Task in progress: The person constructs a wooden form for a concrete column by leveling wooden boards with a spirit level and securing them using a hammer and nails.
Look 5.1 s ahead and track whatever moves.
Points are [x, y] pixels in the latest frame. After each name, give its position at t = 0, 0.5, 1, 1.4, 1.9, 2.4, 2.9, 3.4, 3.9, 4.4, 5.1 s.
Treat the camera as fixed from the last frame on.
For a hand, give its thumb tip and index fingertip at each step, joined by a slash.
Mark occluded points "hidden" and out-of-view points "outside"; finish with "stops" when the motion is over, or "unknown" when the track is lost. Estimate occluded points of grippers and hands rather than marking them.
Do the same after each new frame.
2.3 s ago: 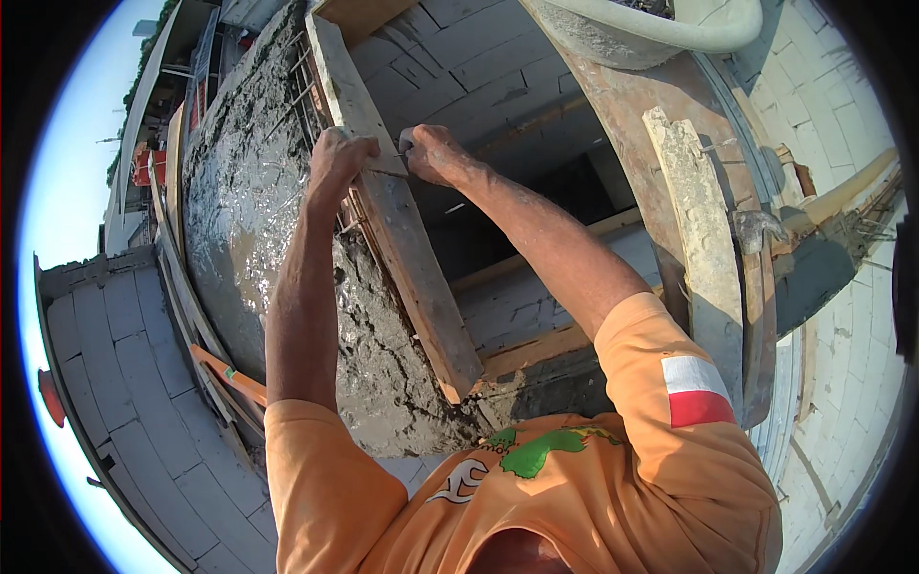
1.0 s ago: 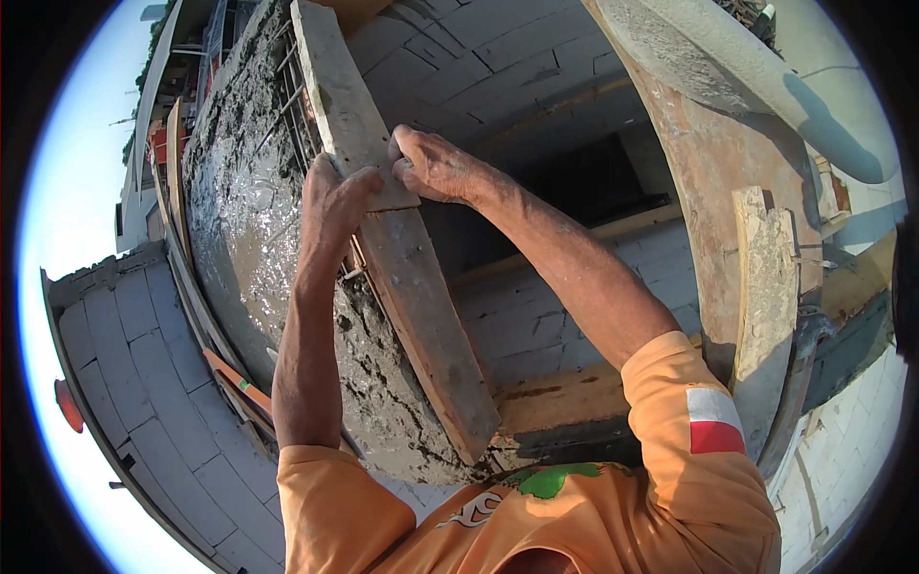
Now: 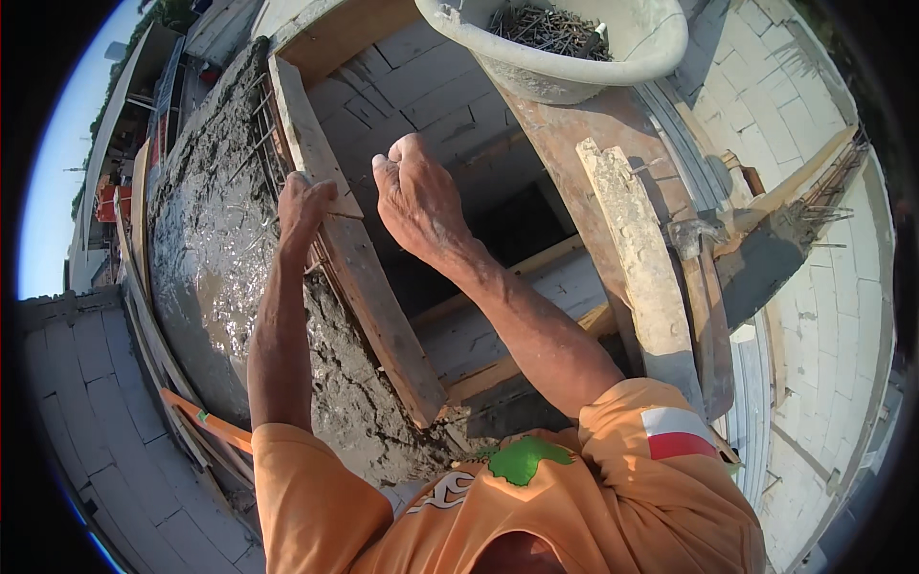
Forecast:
claw hammer with wooden handle: [702, 280] [702, 270] [697, 272] [734, 252] [450, 220] [388, 229] [454, 225] [676, 248] [656, 252] stops
left hand: [333, 186]/[316, 189] [331, 179]/[317, 181] [330, 184]/[312, 182] [326, 183]/[312, 180] [328, 188]/[310, 185] [327, 189]/[308, 190] [330, 188]/[311, 187] [323, 195]/[305, 195] [323, 198]/[305, 198] [333, 179]/[312, 184] [342, 172]/[327, 171]
right hand: [378, 159]/[397, 158] [696, 301]/[705, 287] [698, 295]/[700, 289] [717, 276]/[735, 254] [428, 229]/[457, 199] [376, 239]/[400, 204] [431, 246]/[454, 208] [665, 284]/[672, 242] [707, 185]/[720, 157] [576, 34]/[569, 23] [566, 30]/[564, 35]

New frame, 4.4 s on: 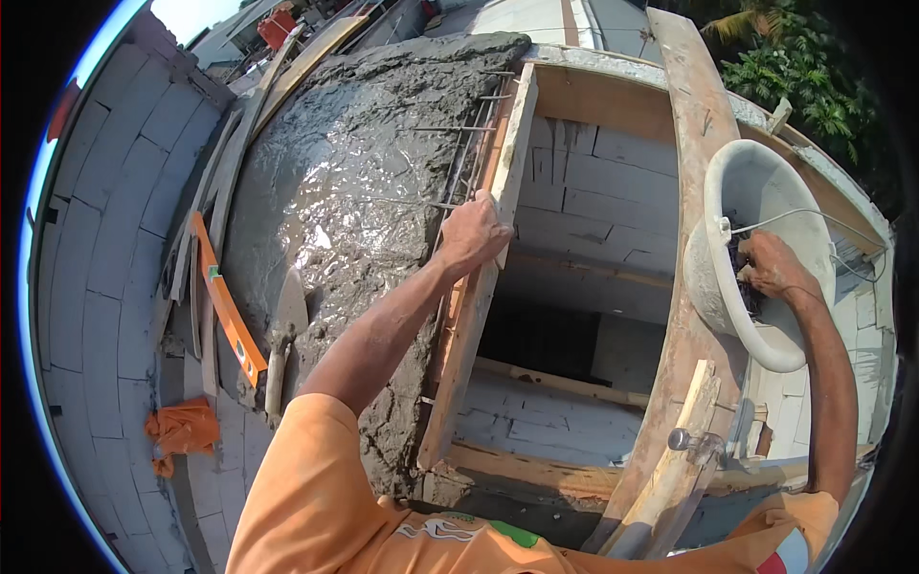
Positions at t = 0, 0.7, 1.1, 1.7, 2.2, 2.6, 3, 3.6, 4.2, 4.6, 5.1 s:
short pale wooden board: [511, 161] [505, 161] [504, 158] [501, 166] [497, 167] [499, 166] [501, 163] [499, 167] [498, 174] stops
steel nail: hidden hidden hidden hidden [769, 251] [805, 325] [701, 365] [527, 270] [532, 245] [521, 250] [521, 251]
left hand: [503, 223]/[481, 209] [510, 222]/[498, 209] [514, 225]/[494, 209] [492, 223]/[478, 212] [486, 225]/[469, 209] [488, 226]/[468, 209] [491, 221]/[472, 207] [490, 222]/[469, 207] [484, 228]/[465, 211] stops
right hand: [746, 274]/[748, 261] [745, 272]/[740, 273] [753, 278]/[749, 278] [751, 256]/[748, 253] [791, 257]/[794, 260] [811, 348]/[806, 344] [711, 386]/[719, 388] [536, 285]/[523, 277] [520, 250]/[517, 258] [513, 243]/[509, 248] [515, 241]/[507, 245]

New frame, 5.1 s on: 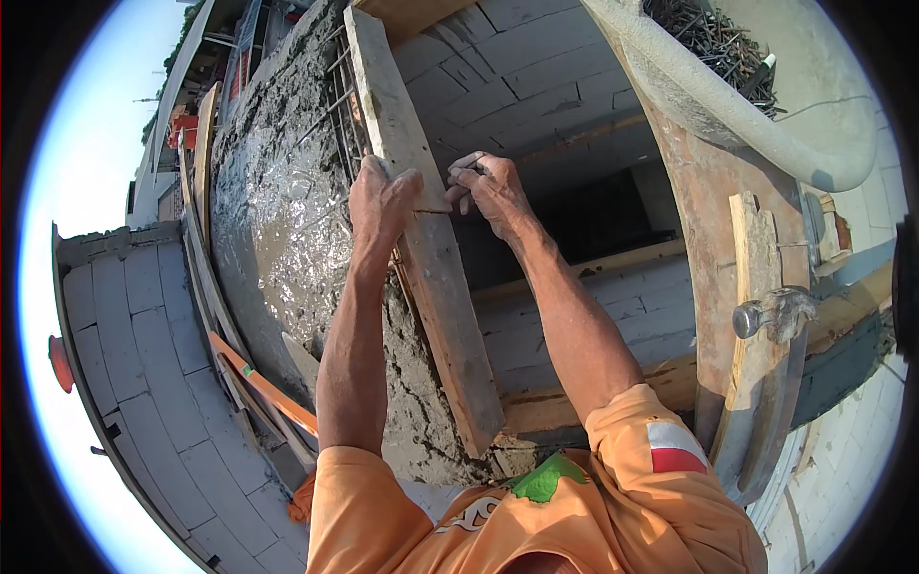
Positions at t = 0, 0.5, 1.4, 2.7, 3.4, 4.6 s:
steel nail: [468, 169] [467, 161] hidden [454, 158] [444, 160] [443, 179]
left hand: [415, 174]/[391, 171] [415, 171]/[392, 171] [421, 159]/[402, 155] [415, 173]/[391, 170] [410, 178]/[392, 176] [397, 142]/[365, 122]
right hand: [453, 164]/[451, 173] [454, 175]/[471, 179] outside [453, 142]/[457, 148] [453, 144]/[451, 151] [451, 165]/[449, 161]

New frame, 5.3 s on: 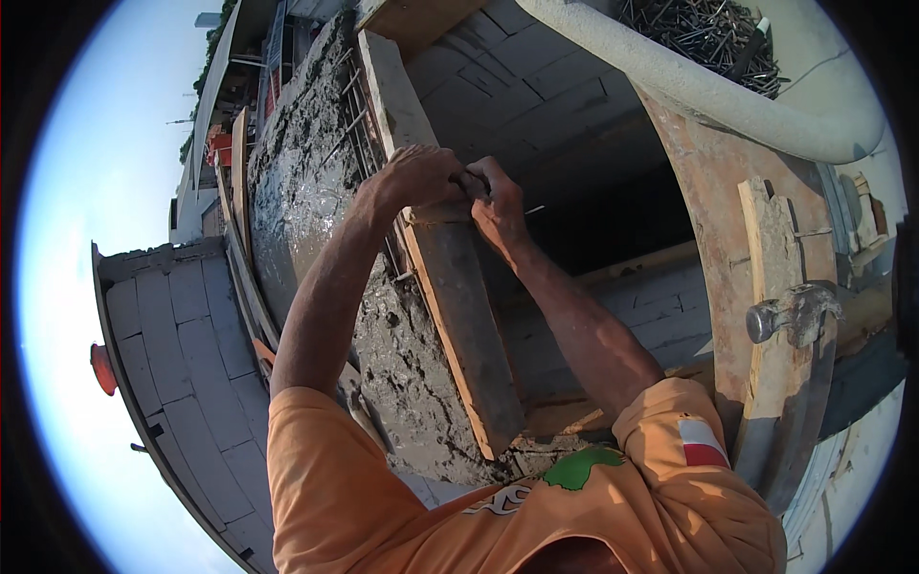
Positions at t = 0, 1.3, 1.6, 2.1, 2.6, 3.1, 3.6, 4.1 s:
claw hammer with wooden handle: [801, 356] [801, 356] [806, 359] [752, 351] [568, 195] [573, 203] [578, 179] [544, 207]
left hand: [457, 188]/[459, 182] [441, 178]/[441, 170] [461, 177]/[461, 166] [455, 178]/[452, 173] [457, 179]/[453, 173] [458, 181]/[453, 174] [453, 182]/[451, 175] [450, 179]/[451, 175]
right hand: [465, 178]/[471, 169] [765, 415]/[810, 392] [786, 398]/[806, 369] [713, 398]/[750, 358] [539, 216]/[571, 214] [553, 224]/[577, 224] [555, 203]/[581, 194] [542, 236]/[556, 220]

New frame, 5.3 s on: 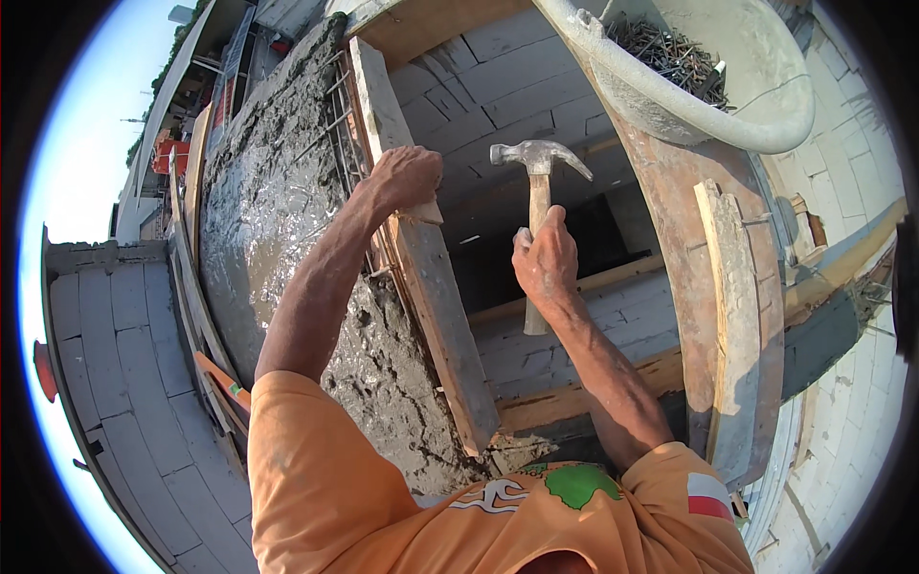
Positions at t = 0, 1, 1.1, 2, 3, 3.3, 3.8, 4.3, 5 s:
claw hammer with wooden handle: [538, 208] [505, 227] [540, 199] [505, 231] [544, 211] [534, 218] [557, 206] [510, 226] [514, 225]
short pale wooden board: [386, 126] [389, 129] [388, 127] [389, 118] [428, 98] [416, 112] [405, 115] [391, 122] [396, 121]
left hand: [427, 188]/[427, 181] [423, 191]/[425, 187] [423, 189]/[425, 183] [436, 157]/[441, 152] [445, 101]/[404, 69] [434, 117]/[399, 95] [424, 125]/[389, 101] [401, 133]/[372, 105] [398, 133]/[374, 100]
right hand: [524, 226]/[543, 221] [497, 257]/[516, 242] [518, 221]/[540, 214] [494, 261]/[509, 248] [531, 241]/[547, 231] [523, 245]/[536, 234] [537, 224]/[555, 222] [498, 249]/[516, 243] [497, 243]/[517, 241]

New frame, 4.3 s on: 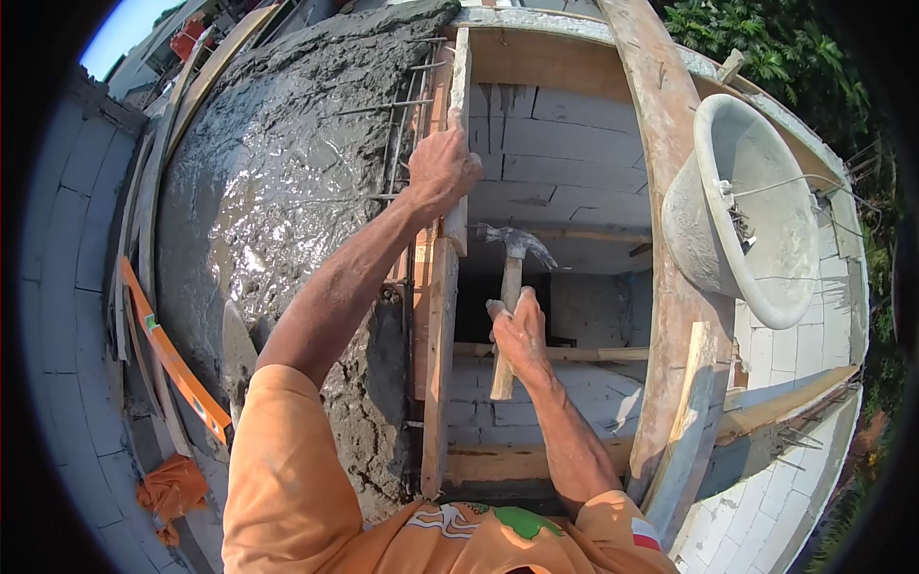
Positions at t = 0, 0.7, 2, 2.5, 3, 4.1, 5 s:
claw hammer with wooden handle: [511, 287] [517, 288] [533, 472] [542, 523] [459, 459] [454, 455] [437, 436]
short pale wooden board: [458, 136] [464, 138] [153, 340] [168, 319] [112, 341] [80, 355] [83, 363]
steel nail: hidden [477, 229] hidden [311, 420] [307, 516] [305, 501] [278, 503]
left hand: [463, 152]/[448, 109] [461, 151]/[454, 106] [128, 360]/[173, 259] [179, 364]/[175, 298] [248, 460]/[169, 415] [204, 520]/[178, 308] [250, 540]/[186, 356]
right hand: [494, 304]/[510, 304] [497, 298]/[513, 303] [481, 482]/[516, 460] [504, 534]/[547, 504] [484, 495]/[489, 451] [517, 486]/[492, 452] [477, 452]/[458, 422]

